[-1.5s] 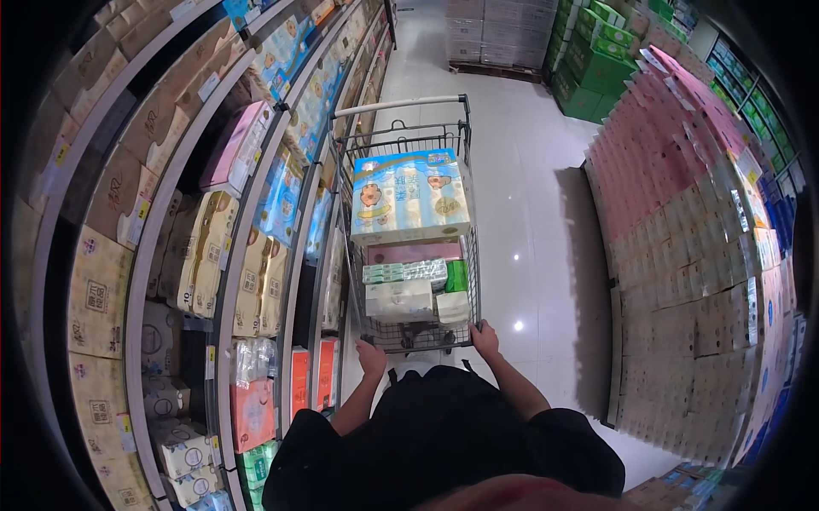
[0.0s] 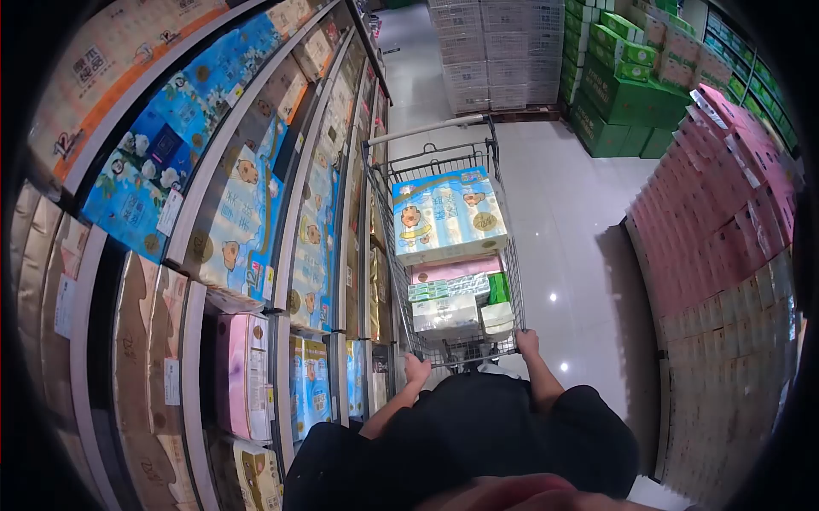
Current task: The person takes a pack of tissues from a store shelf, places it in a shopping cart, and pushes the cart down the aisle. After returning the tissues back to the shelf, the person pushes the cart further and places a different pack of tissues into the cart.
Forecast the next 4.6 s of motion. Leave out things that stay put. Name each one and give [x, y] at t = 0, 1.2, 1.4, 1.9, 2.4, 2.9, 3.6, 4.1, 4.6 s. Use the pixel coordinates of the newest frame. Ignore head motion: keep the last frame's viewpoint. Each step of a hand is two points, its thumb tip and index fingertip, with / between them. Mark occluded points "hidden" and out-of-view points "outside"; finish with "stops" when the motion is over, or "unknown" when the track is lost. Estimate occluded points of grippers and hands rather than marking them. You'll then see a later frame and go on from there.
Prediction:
wire shopping cart: [450, 255] [429, 158] [425, 145] [418, 136] [406, 158] [428, 94] [418, 79] [412, 75] [421, 76]
left hand: [426, 361]/[403, 354] [402, 227]/[383, 224] [399, 210]/[380, 208] [390, 195]/[374, 193] [377, 209]/[362, 214] [425, 92]/[423, 92] [443, 55]/[438, 55] [440, 53]/[437, 55] [439, 59]/[427, 62]
right hand: [515, 329]/[521, 334] [480, 214]/[483, 222] [472, 196]/[475, 202] [457, 181]/[462, 187] [510, 157]/[513, 162] [554, 132]/[554, 137] [464, 71]/[464, 75] [431, 62]/[431, 66] [415, 72]/[416, 75]

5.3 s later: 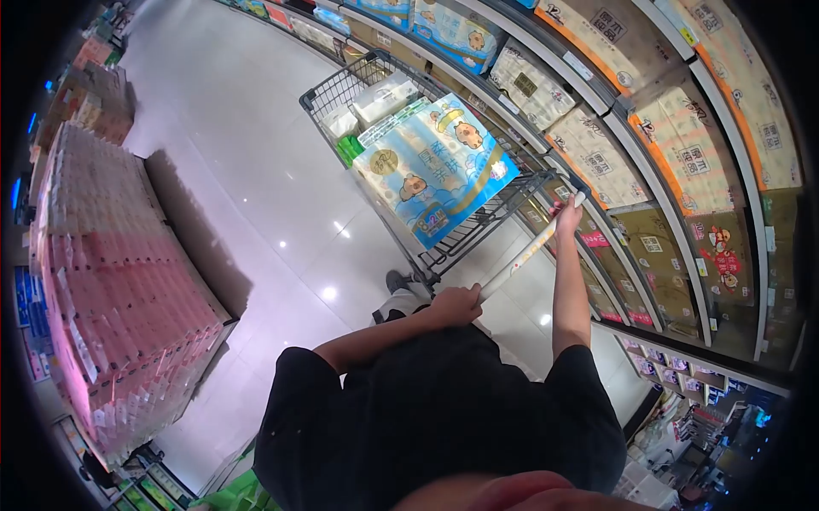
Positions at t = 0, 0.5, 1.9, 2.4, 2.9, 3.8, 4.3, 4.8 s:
wire shopping cart: [422, 166] [417, 151] [389, 74] [348, 49] [319, 33] [288, 8] [261, 6] [242, 6]
left hand: [477, 307]/[470, 296] [472, 282]/[469, 271] [395, 179]/[380, 180] [339, 133]/[326, 134] [298, 96]/[290, 97] [265, 49]/[261, 58] [238, 38]/[235, 45] [223, 30]/[221, 36]
right hand: [573, 195]/[568, 197] [561, 171]/[559, 178] [489, 86]/[490, 87] [443, 56]/[446, 58] [401, 35]/[401, 35] [355, 4]/[356, 5] outside outside

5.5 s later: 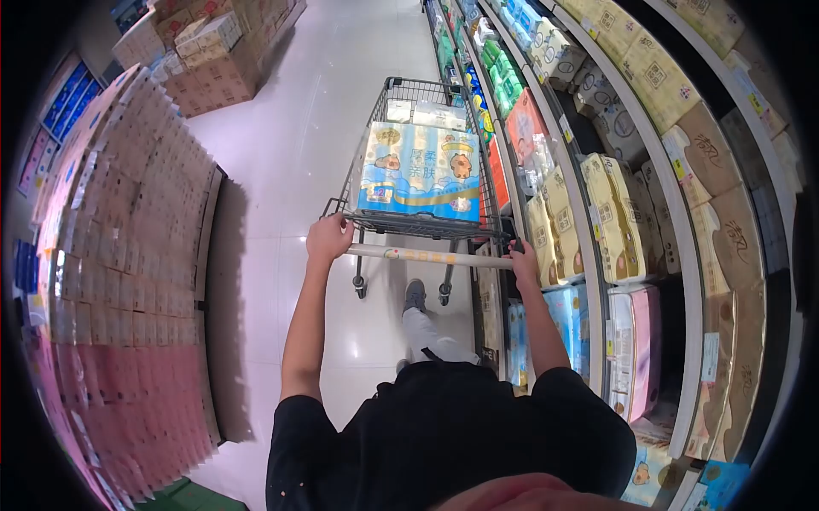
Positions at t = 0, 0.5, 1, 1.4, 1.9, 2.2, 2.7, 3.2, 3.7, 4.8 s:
wire shopping cart: [420, 170] [420, 113] [409, 73] [397, 46] [392, 26] [394, 21] [404, 7] outside outside outside
left hand: [350, 224]/[342, 227] [342, 159]/[335, 165] [339, 106]/[333, 112] [334, 71]/[331, 75] [340, 46]/[336, 51] [348, 37]/[344, 41] [359, 22]/[356, 26] [371, 8]/[367, 12] outside/[373, 2] outside
right hand: [511, 252]/[511, 242] [493, 189]/[494, 183] [477, 136]/[476, 131] [459, 102]/[459, 98] [450, 73]/[451, 69] [454, 65]/[455, 62] [453, 40]/[452, 39] [454, 24]/[453, 23] [453, 11]/[452, 12] outside

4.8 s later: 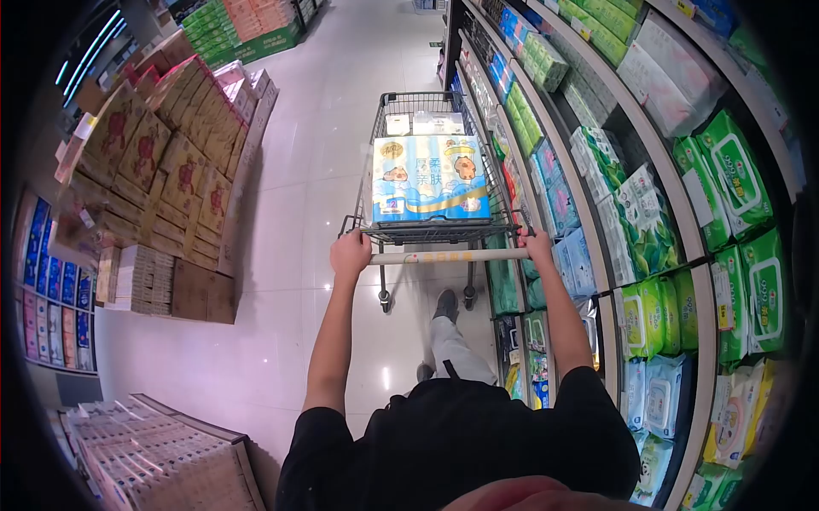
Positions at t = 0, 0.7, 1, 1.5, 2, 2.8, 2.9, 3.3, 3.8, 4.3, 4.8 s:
wire shopping cart: [430, 176] [426, 110] [423, 93] [412, 65] [416, 51] [421, 35] [420, 32] [408, 30] [406, 36] [403, 48] [407, 80]
left hand: [363, 235]/[359, 242] [370, 159]/[366, 164] [371, 134]/[367, 140] [373, 95]/[369, 101] [383, 70]/[377, 77] [386, 60]/[395, 58] [385, 57]/[396, 55] [377, 56]/[392, 50] [376, 63]/[392, 55] [362, 55]/[368, 50] [370, 52]/[371, 50]
right hand: [523, 236]/[521, 235] [509, 166]/[508, 162] [503, 144]/[501, 140] [488, 103]/[492, 100] [482, 87]/[486, 87] [476, 65]/[483, 66] [473, 60]/[482, 62] [429, 56]/[436, 63] [411, 61]/[421, 64] [407, 77]/[415, 80] [406, 109]/[420, 118]

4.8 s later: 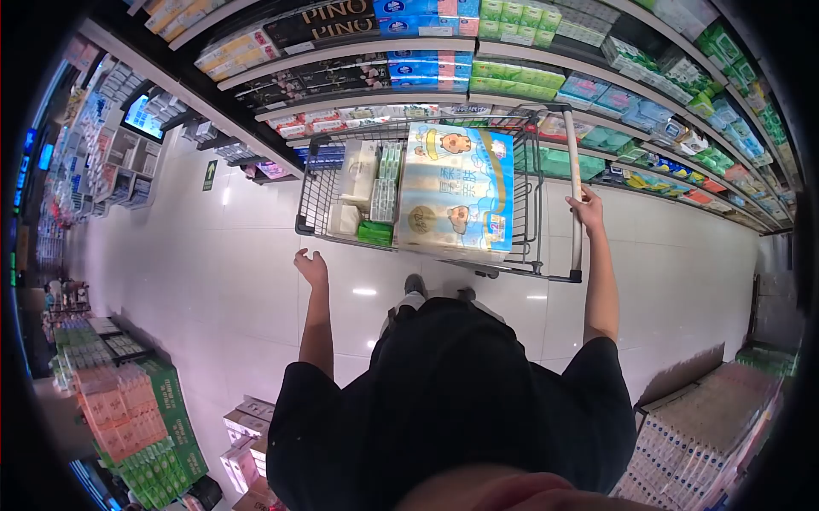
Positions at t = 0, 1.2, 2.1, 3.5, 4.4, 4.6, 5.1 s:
wire shopping cart: [435, 192] [570, 203] [627, 215] [689, 237] [715, 244] [720, 245] [728, 246]
left hand: [314, 252]/[305, 250] [465, 231]/[463, 219] [544, 170]/[531, 152] [652, 200]/[649, 196] [691, 213]/[690, 211] [696, 212]/[695, 210] [710, 215]/[710, 213]
right hand: [566, 198]/[573, 186] [530, 249]/[537, 261] [606, 251]/[601, 263] [665, 277]/[658, 280] [698, 279]/[693, 282] [703, 277]/[698, 282] [712, 275]/[708, 278]

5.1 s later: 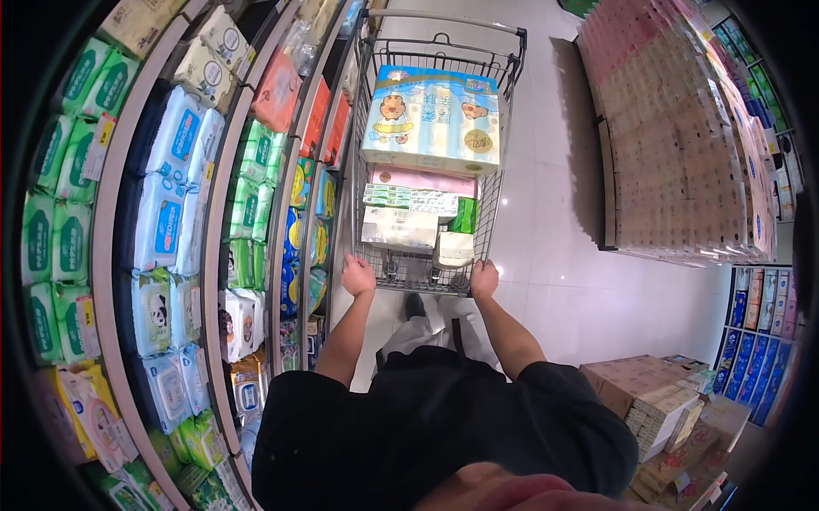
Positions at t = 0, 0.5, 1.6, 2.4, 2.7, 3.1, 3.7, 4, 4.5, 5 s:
wire shopping cart: [430, 164] [436, 103] [441, 31] outside outside outside outside outside outside outside
left hand: [359, 260]/[354, 260] [371, 187]/[369, 189] [388, 84]/[383, 84] [400, 31]/[396, 30] [407, 15]/[401, 13] [410, 1]/outside outside outside outside outside
right hand: [479, 261]/[482, 267] [489, 190]/[491, 197] [489, 88]/[491, 97] [486, 37]/[489, 44] [485, 19]/[488, 25] [484, 0]/[486, 5] outside outside outside outside

